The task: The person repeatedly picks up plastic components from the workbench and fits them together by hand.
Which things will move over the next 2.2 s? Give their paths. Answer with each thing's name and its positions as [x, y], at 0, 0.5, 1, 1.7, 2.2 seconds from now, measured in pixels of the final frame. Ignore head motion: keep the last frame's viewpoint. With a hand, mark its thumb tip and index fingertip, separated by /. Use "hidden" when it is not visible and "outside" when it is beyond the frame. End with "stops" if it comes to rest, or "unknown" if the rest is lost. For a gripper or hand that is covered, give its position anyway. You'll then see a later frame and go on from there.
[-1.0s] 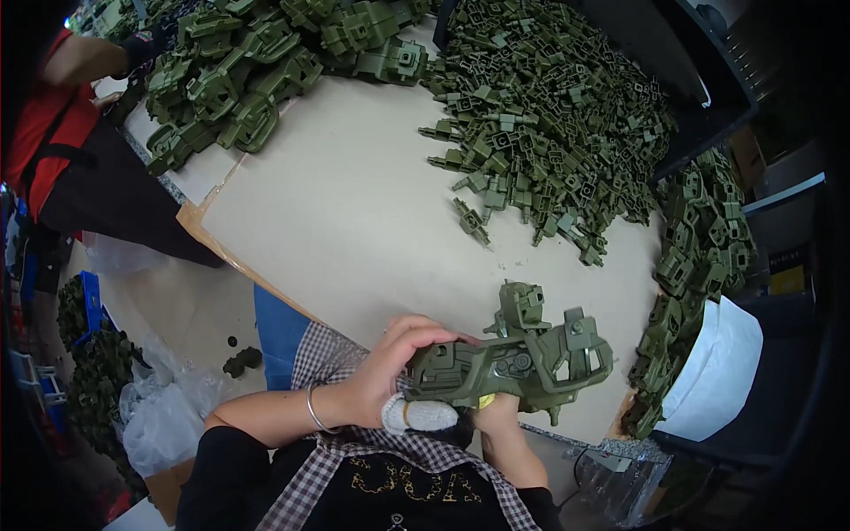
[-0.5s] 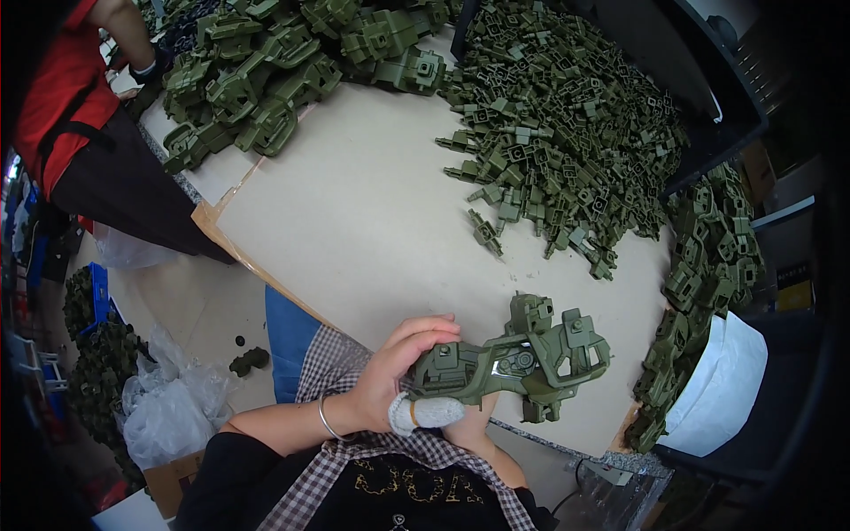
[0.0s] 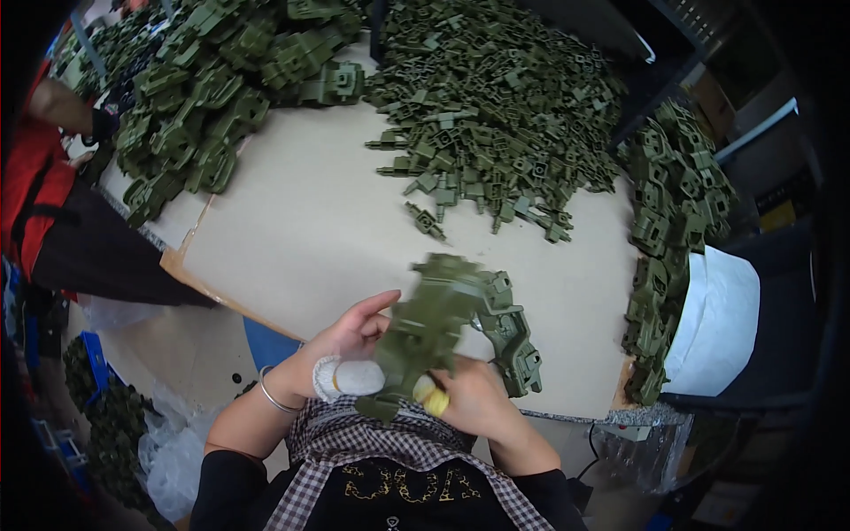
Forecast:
green plastic toy vehicle shell half: [425, 332] [516, 317] [402, 349] [428, 336] [414, 328]
green toy vehicle half with fitted inner parts: [506, 333] [353, 303] [346, 303] [384, 332] [376, 324]
left hand: [373, 386]/[397, 299] [312, 313]/[367, 265] [312, 306]/[358, 274] [402, 334]/[409, 288] [388, 320]/[401, 289]
right hand: [426, 396]/[424, 363] [490, 372]/[540, 328] [392, 392]/[437, 323] [400, 357]/[449, 270] [399, 333]/[437, 265]

